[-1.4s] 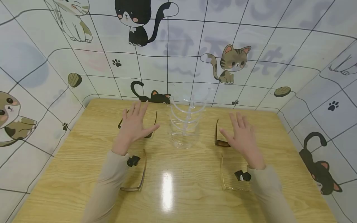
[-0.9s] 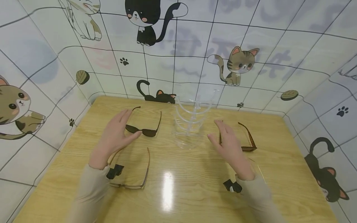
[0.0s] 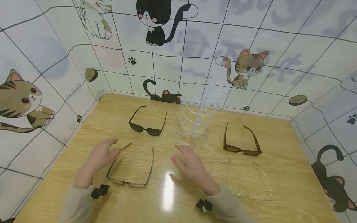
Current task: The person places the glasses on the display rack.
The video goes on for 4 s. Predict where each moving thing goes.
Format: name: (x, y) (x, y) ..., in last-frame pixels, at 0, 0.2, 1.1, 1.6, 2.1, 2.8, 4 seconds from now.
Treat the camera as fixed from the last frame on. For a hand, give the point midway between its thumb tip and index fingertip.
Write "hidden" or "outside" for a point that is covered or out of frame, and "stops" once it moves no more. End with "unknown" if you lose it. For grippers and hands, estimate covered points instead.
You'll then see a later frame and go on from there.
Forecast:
gray-framed eyeglasses with brown arms: (126, 183) (126, 183) (126, 183) (126, 182) (142, 178) (168, 171) (190, 148)
left hand: (121, 144) (118, 150) (115, 165) (115, 165) (127, 162) (152, 153) (176, 133)
right hand: (175, 152) (166, 159) (153, 171) (150, 175) (165, 166) (190, 159) (211, 139)

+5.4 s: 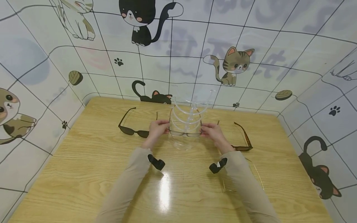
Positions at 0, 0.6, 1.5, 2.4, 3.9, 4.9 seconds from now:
left hand: (171, 123) (170, 124) (148, 129) (121, 131) (121, 118) (117, 120)
right hand: (204, 126) (205, 126) (199, 137) (174, 139) (155, 130) (151, 131)

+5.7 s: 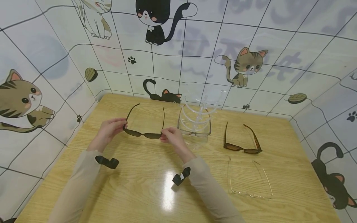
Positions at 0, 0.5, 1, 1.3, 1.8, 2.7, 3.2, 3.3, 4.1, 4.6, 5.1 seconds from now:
black sunglasses: (142, 134) (144, 138) (148, 144) (152, 146) (157, 152) (172, 156) (183, 150) (185, 148) (196, 130) (197, 125) (197, 124)
left hand: (128, 120) (129, 125) (133, 129) (136, 131) (141, 134) (156, 135) (168, 131) (169, 130) (179, 115) (181, 112) (181, 111)
right hand: (163, 131) (166, 135) (172, 140) (175, 144) (181, 150) (197, 156) (208, 150) (210, 149) (218, 127) (219, 121) (218, 121)

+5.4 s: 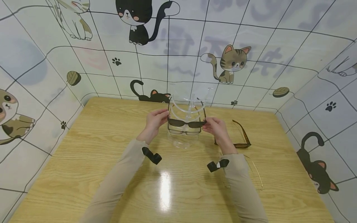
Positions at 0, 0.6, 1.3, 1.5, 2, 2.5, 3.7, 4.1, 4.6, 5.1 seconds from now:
left hand: (170, 111) (169, 111) (165, 122) (167, 126) (179, 141) (193, 153) (220, 167) (224, 170) (226, 173) (228, 175)
right hand: (207, 119) (208, 119) (211, 130) (213, 133) (221, 143) (232, 154) (265, 170) (268, 172) (266, 175) (264, 177)

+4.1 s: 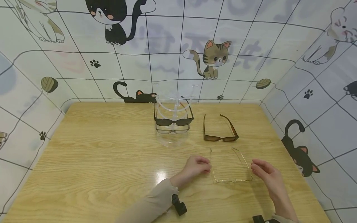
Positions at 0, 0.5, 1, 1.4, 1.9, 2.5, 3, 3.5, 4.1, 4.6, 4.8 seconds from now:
thin gold-framed eyeglasses: (233, 181) (233, 181) (233, 181) (233, 180) (232, 179) (228, 175) (222, 170) (213, 163) (202, 156) (190, 147) (185, 144)
left hand: (213, 165) (215, 168) (217, 170) (217, 169) (215, 166) (210, 161) (204, 155) (195, 149) (182, 142) (170, 134) (165, 131)
right hand: (255, 163) (253, 166) (251, 168) (251, 169) (250, 167) (250, 164) (244, 158) (236, 151) (225, 142) (213, 132) (208, 128)

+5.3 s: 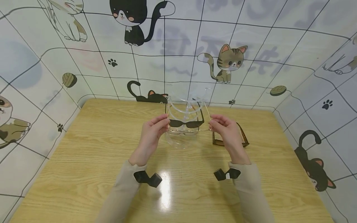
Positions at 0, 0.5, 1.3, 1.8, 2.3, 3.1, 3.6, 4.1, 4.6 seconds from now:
thin gold-framed eyeglasses: (189, 130) (188, 119) (186, 115) stops
left hand: (171, 118) (170, 107) (169, 105) (169, 106) (168, 109) (178, 130) (187, 137) (202, 142) (213, 140)
right hand: (212, 118) (210, 108) (207, 107) (207, 107) (209, 110) (217, 124) (222, 129) (232, 133) (241, 137)

